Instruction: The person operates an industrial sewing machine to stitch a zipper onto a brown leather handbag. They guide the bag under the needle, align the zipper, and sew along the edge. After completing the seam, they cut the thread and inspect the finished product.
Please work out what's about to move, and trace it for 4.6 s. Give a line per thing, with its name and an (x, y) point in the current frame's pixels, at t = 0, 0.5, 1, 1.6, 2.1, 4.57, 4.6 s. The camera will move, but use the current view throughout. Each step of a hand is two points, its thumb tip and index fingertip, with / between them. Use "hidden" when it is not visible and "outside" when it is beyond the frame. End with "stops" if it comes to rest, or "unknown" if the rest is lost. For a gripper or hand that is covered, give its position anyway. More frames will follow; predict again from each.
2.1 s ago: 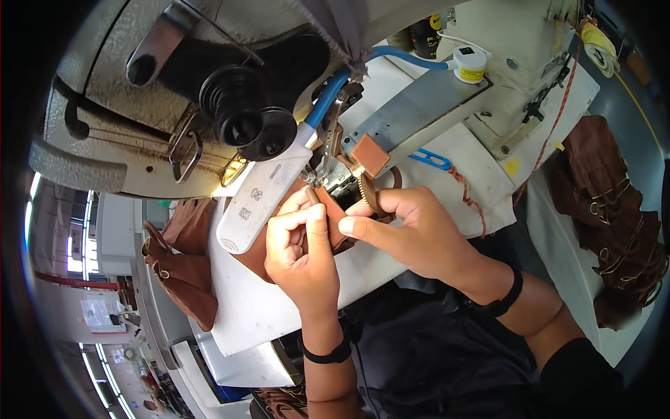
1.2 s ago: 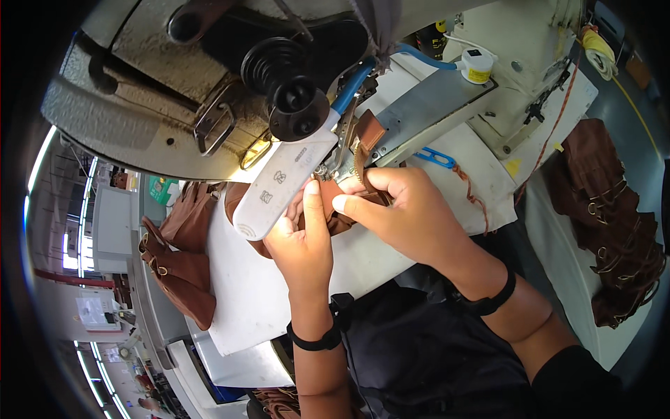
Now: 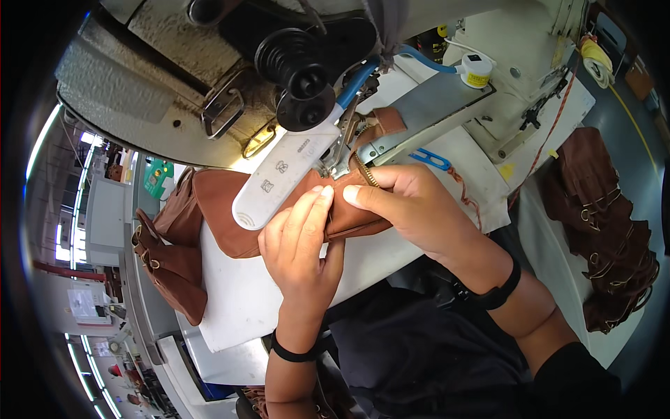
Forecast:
brown leather handbag: (285, 207) (280, 203) (272, 194) (275, 194) (269, 191) (274, 178) (266, 186)
left hand: (331, 232)/(326, 194) (325, 225)/(320, 186) (316, 223)/(327, 191) (319, 223)/(328, 185) (316, 224)/(325, 187) (319, 216)/(329, 182) (318, 217)/(328, 184)
right hand: (351, 190)/(338, 200) (351, 174)/(363, 200) (366, 155)/(353, 160) (357, 176)/(351, 159) (358, 174)/(350, 161) unknown

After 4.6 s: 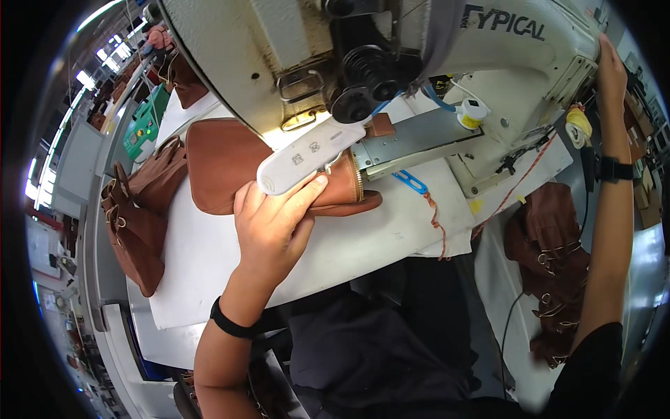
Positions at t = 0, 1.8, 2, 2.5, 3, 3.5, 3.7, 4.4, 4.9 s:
brown leather handbag: (262, 168) (258, 164) (257, 165) (258, 160) (252, 165) (264, 167) (267, 167) (332, 172) (328, 166)
sewing machine handwheel: (593, 40) (600, 57) (598, 58) (599, 60) (593, 34) (600, 48) stops
left hand: (301, 209)/(321, 180) (294, 207)/(317, 177) (294, 207)/(316, 177) (303, 213)/(316, 183) (312, 208)/(324, 177) (330, 250)/(314, 203) (335, 257)/(286, 205) (309, 194)/(302, 145) (300, 191)/(295, 138)
right hand: (601, 32)/(599, 32) (611, 55)/(593, 53) (609, 58)/(593, 57) (602, 68)/(600, 59) (603, 33)/(598, 35) (625, 79)/(616, 72) (622, 138)/(610, 124) (347, 159)/(352, 149) (353, 143)/(373, 126)

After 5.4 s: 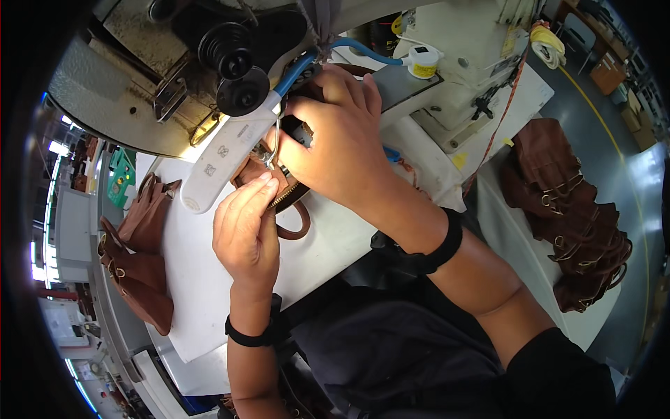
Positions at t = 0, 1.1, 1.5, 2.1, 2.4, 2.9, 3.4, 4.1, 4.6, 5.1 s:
brown leather handbag: (274, 168) (274, 169) (276, 168) (282, 169) (284, 165) (282, 161) (254, 157) (283, 163) (235, 123) (187, 178)
left hand: (266, 203)/(273, 182) (267, 199)/(278, 181) (266, 197)/(276, 179) (269, 195)/(277, 181) (267, 192)/(275, 178) (265, 189)/(271, 176) (269, 201)/(261, 172) (266, 217)/(264, 156) (264, 164)/(266, 149) (213, 206)/(213, 174)
right hand: (276, 133)/(289, 114) (291, 134)/(303, 122) (289, 131)/(304, 121) (290, 132)/(300, 110) stops

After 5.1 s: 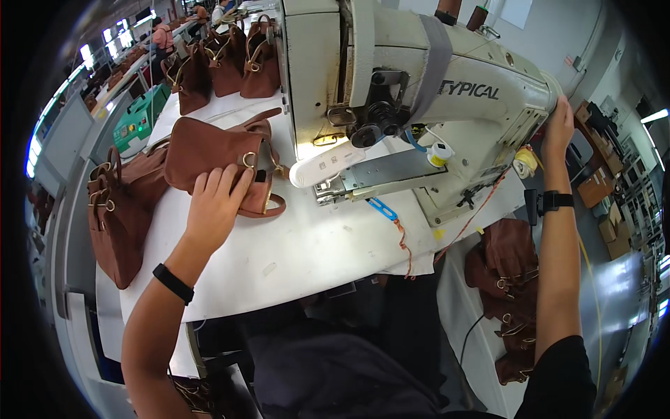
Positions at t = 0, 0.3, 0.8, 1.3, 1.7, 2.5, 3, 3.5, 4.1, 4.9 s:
brown leather handbag: (222, 162) (209, 195) (215, 199) (213, 200) (214, 199) (215, 201) (200, 200) (178, 221) (164, 218) (206, 224)
blue thread snips: (381, 208) (381, 208) (381, 208) (355, 252) (326, 269) (281, 229) (321, 228) (389, 215) (392, 216) (394, 219)
left hand: (232, 197)/(246, 171) (230, 240)/(237, 209) (232, 252)/(234, 220) (237, 249)/(237, 220) (237, 246)/(237, 218) (236, 250)/(236, 222) (214, 243)/(207, 226) (138, 273)/(139, 267) (112, 237)/(112, 235) (141, 217)/(148, 230)
right hand: (560, 89)/(553, 88) (555, 90)/(549, 91) (474, 213)/(466, 203) (364, 232)/(357, 235) (306, 240)/(308, 272) (281, 226)/(294, 252) (310, 228)/(327, 237) (378, 214)/(388, 219) (382, 214)/(388, 218) (384, 217)/(390, 221)

